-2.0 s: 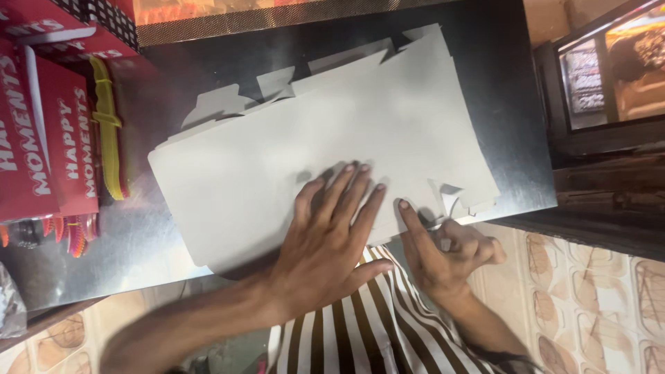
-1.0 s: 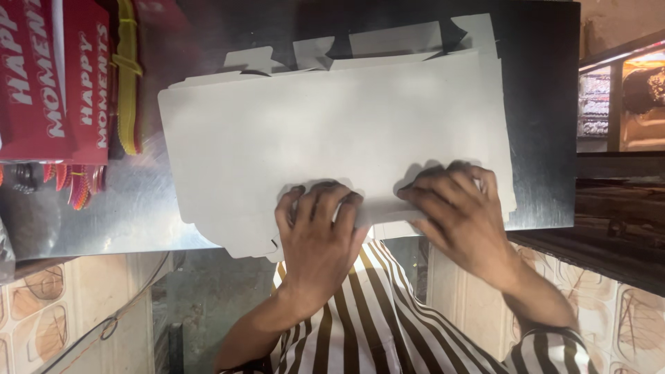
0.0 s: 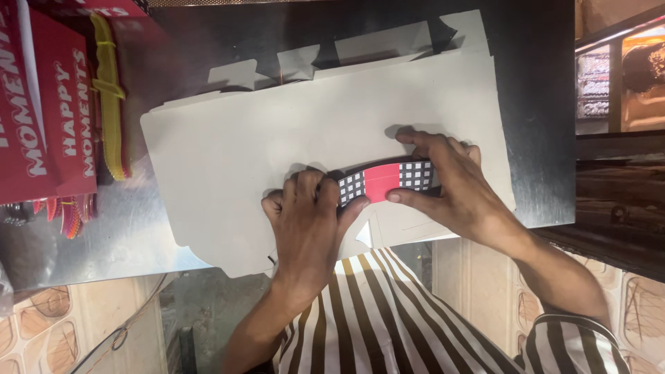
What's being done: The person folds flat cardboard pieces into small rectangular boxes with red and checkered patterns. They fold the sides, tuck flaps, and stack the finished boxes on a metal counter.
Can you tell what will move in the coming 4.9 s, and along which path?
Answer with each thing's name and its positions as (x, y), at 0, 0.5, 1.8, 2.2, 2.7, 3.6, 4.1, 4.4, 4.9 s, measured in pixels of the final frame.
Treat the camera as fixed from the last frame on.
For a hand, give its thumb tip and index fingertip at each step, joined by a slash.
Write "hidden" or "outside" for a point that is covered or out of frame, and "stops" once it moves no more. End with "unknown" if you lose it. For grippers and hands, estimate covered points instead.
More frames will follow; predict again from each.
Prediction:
flat cardboard box blank, white inside with red and checkered flaps: (326, 158) (332, 156) (318, 153) stops
left hand: (366, 206)/(334, 197) (362, 208)/(337, 198) (338, 184)/(322, 158) (391, 224)/(406, 197) (389, 222)/(413, 187) (387, 220)/(408, 185) (385, 221)/(412, 186) (407, 204)/(413, 174) (429, 185)/(431, 171)
right hand: (390, 203)/(401, 137) (422, 195)/(408, 137) (452, 222)/(439, 189) (442, 203)/(441, 187) (433, 182)/(449, 132) (436, 194)/(433, 146) (442, 184)/(425, 153) (439, 186)/(434, 143) (457, 196)/(447, 175)

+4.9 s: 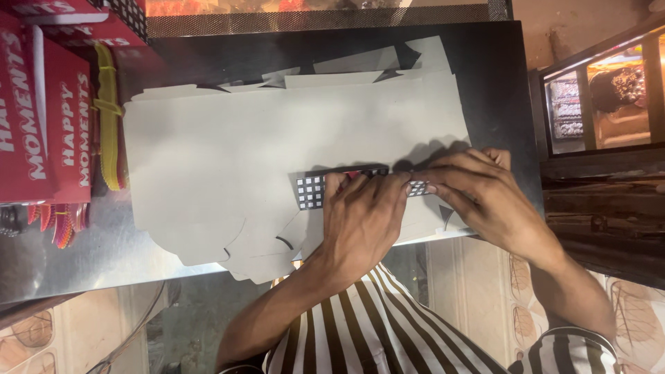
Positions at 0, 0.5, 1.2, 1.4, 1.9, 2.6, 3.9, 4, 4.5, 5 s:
flat cardboard box blank, white inside with red and checkered flaps: (297, 161) (293, 157) (335, 145) (328, 146) (327, 149) (333, 148) (329, 144) stops
left hand: (402, 189)/(403, 176) (404, 193)/(408, 179) (394, 227)/(370, 183) (398, 219)/(366, 182) (373, 210)/(368, 186) (382, 232)/(370, 192) (325, 193)/(299, 184) (324, 191)/(299, 184) (327, 255)/(283, 201) (270, 247)/(264, 216)
right hand: (431, 199)/(421, 181) (429, 191)/(423, 177) (467, 153)/(464, 141) (463, 151)/(465, 134) (402, 209)/(388, 193) (393, 196)/(393, 149) (344, 188)/(363, 157) (342, 187)/(363, 156) (343, 203)/(347, 176) (327, 257)/(324, 206)

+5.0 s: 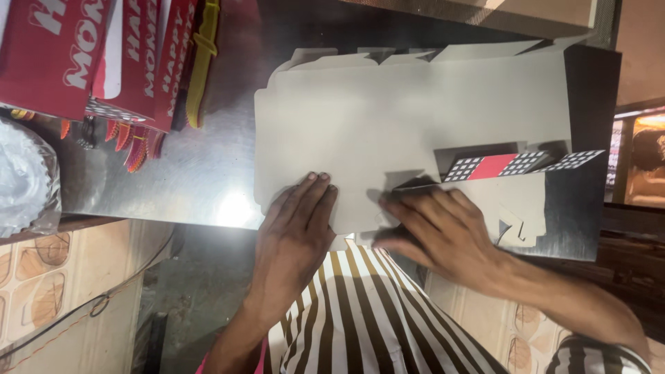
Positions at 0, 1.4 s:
flat cardboard box blank, white inside with red and checkered flaps: (414, 133) (422, 121)
left hand: (324, 222)/(328, 191) (325, 209)/(310, 177)
right hand: (379, 245)/(388, 196) (444, 213)/(454, 173)

